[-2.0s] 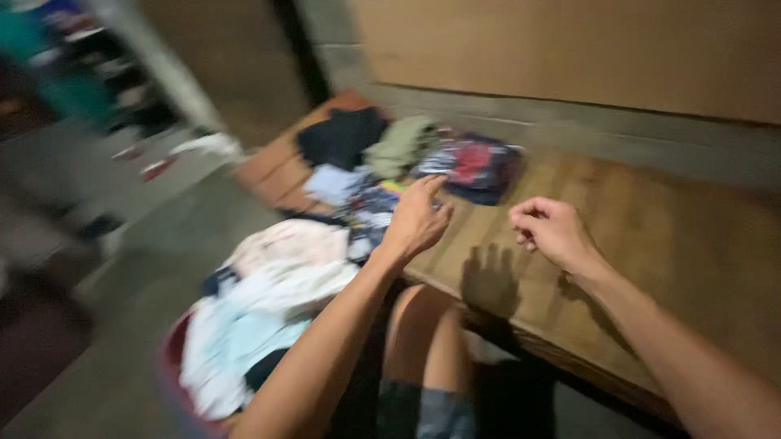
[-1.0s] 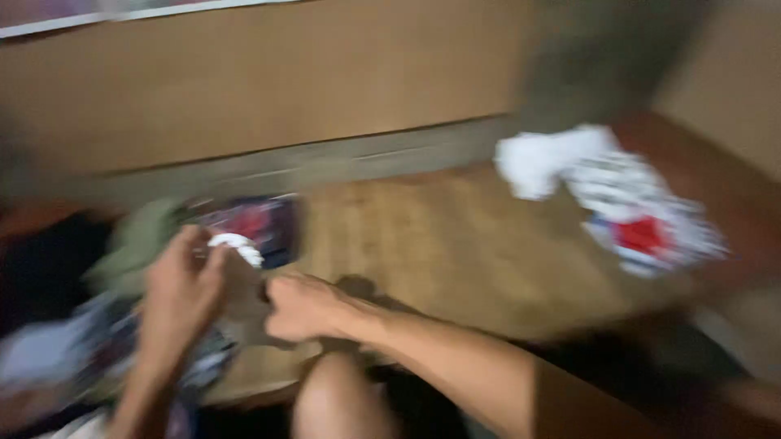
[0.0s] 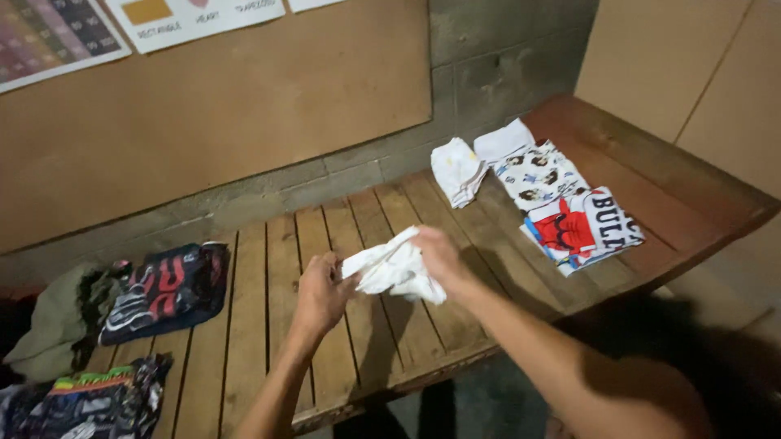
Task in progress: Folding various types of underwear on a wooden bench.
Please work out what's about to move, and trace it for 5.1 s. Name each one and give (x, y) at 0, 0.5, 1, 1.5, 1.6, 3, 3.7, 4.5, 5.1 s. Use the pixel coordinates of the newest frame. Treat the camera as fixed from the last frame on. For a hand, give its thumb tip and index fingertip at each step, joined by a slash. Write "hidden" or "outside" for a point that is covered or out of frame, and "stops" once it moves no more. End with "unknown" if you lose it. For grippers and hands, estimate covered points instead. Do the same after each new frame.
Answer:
white underwear: (393, 268) (371, 293) (387, 310) (400, 283) (387, 287) (352, 238) (393, 292) (373, 253) (376, 270)
left hand: (355, 276)/(337, 275) (345, 277)/(372, 274) (347, 285)/(365, 285) (352, 323)/(350, 323) (351, 298)/(337, 291) (307, 249)/(309, 242) (318, 292)/(329, 291) (357, 290)/(364, 271) (373, 314)/(381, 302)
right hand: (408, 240)/(403, 238) (408, 253)/(395, 263) (406, 274)/(411, 286) (447, 253)/(435, 253) (443, 256)/(427, 250) (401, 222)/(409, 220) (443, 270)/(455, 262) (411, 289)/(396, 281) (424, 301)/(405, 285)

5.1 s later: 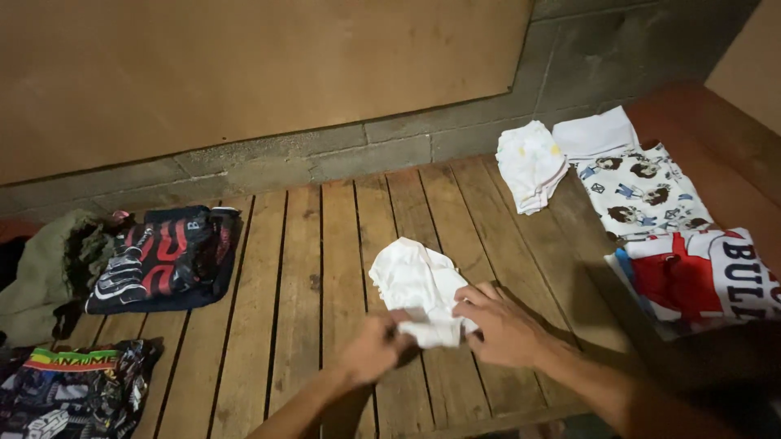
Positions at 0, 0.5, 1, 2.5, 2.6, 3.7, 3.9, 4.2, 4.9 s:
white underwear: (422, 290) (411, 262) (427, 277) (559, 149) (556, 150) (597, 186) (554, 220) stops
left hand: (407, 339)/(418, 324) (380, 256)/(374, 253) (386, 277)/(381, 278) (546, 166)/(539, 144) (545, 172)/(537, 150) (581, 222)/(583, 181) (481, 235)/(484, 206) (405, 261)/(410, 235) outside
right hand: (475, 337)/(453, 310) (435, 254)/(436, 252) (449, 291)/(458, 272) (550, 192)/(553, 193) (551, 192)/(554, 192) (544, 247)/(542, 251) (519, 244)/(520, 237) (415, 269)/(415, 251) outside

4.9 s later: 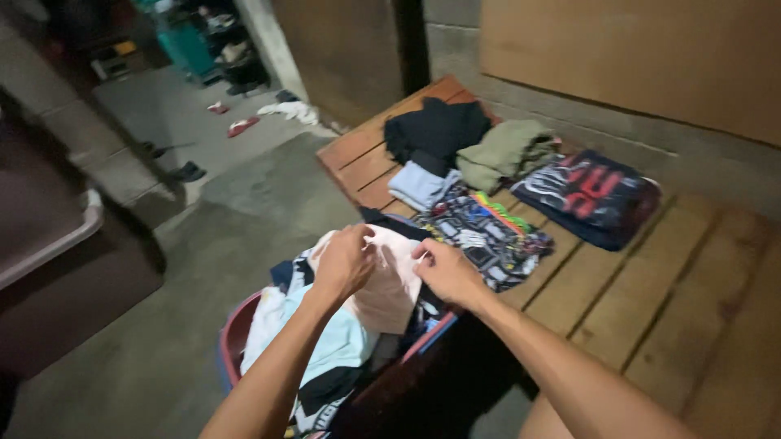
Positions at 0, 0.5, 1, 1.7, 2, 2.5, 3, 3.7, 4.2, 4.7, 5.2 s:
pale pink underwear: (383, 276) (372, 274) (462, 235) outside outside outside outside outside outside outside outside
left hand: (373, 248)/(371, 237) (356, 272)/(350, 256) (434, 222)/(426, 224) outside outside outside outside outside outside outside outside
right hand: (417, 269)/(417, 258) (387, 285)/(393, 273) (494, 190)/(496, 195) outside outside outside outside outside outside outside outside

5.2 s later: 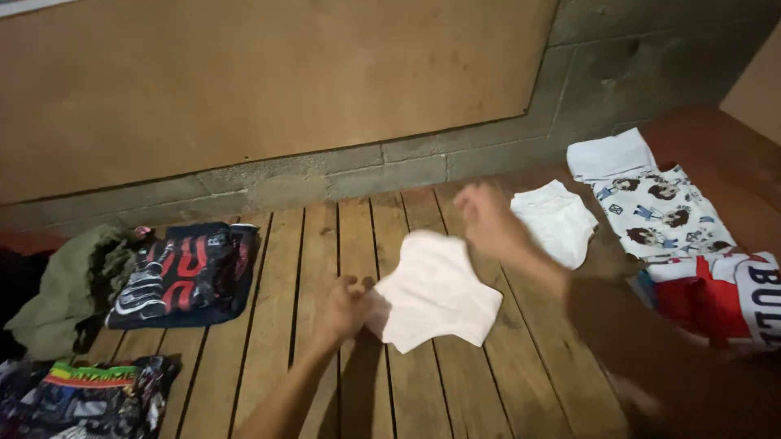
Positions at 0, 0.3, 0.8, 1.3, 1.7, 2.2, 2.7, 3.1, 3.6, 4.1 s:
pale pink underwear: (433, 294) (420, 295) (419, 318) (415, 292) (418, 292) (419, 296) (521, 229) (554, 226) (560, 200) (552, 189)
left hand: (373, 302)/(367, 289) (371, 326)/(370, 309) (375, 360)/(376, 337) (371, 260)/(375, 258) (371, 274)/(367, 267) (375, 286)/(362, 275) (521, 172)/(515, 162) (554, 200)/(548, 192) (564, 199)/(544, 173) (569, 179)/(555, 151)
right hand: (471, 210)/(461, 205) (437, 331)/(434, 287) (437, 408)/(424, 346) (426, 284)/(433, 285) (467, 302)/(471, 294) (474, 311)/(483, 297) (517, 285)/(533, 283) (539, 255)/(569, 225) (551, 240)/(572, 208) (553, 216)/(584, 194)

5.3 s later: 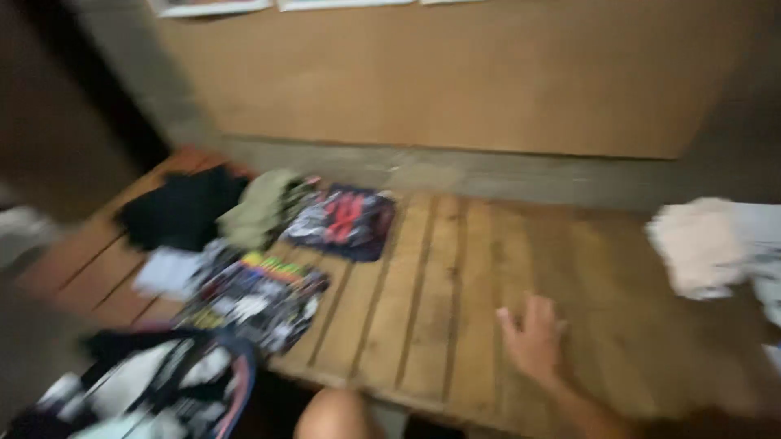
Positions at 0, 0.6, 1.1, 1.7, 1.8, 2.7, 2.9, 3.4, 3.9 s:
light blue underwear: (128, 429) (128, 429) outside (253, 340) (328, 306) (542, 301) (547, 301) (579, 329) (613, 334)
left hand: (565, 294)/(579, 269) (89, 392)/(100, 414) outside (185, 368)/(216, 323) (277, 334)/(296, 295) (517, 285)/(535, 281) (511, 281)/(525, 280) (529, 375)/(524, 363) (566, 327)/(554, 317)
right hand: (503, 311)/(526, 298) (140, 415)/(145, 394) outside (273, 236)/(281, 239) (347, 221)/(357, 222) (583, 281)/(565, 289) (592, 267)/(559, 270) (606, 327)/(620, 342) (664, 290)/(668, 279)

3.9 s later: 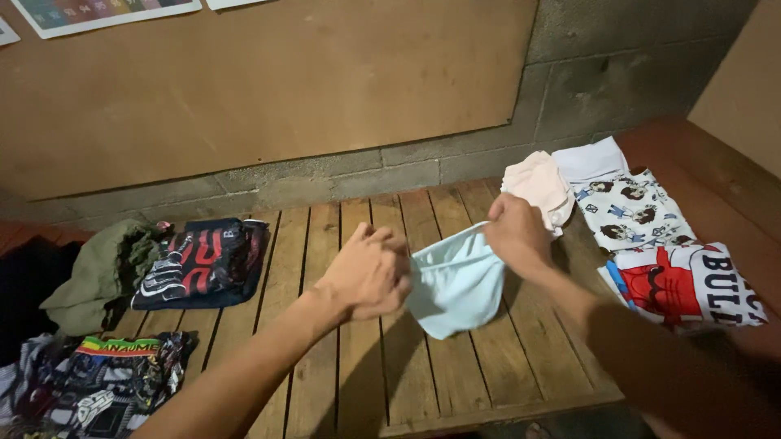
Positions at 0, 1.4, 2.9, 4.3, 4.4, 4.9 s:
light blue underwear: (454, 284) (449, 244) (421, 272) (426, 274) stops
left hand: (408, 292)/(402, 286) (399, 201)/(401, 205) (422, 306)/(420, 286) (420, 303)/(415, 284) stops
right hand: (489, 233)/(490, 223) (495, 212)/(486, 211) (450, 295)/(455, 274) (446, 324)/(442, 315) (442, 324)/(443, 319) (447, 329)/(444, 319)

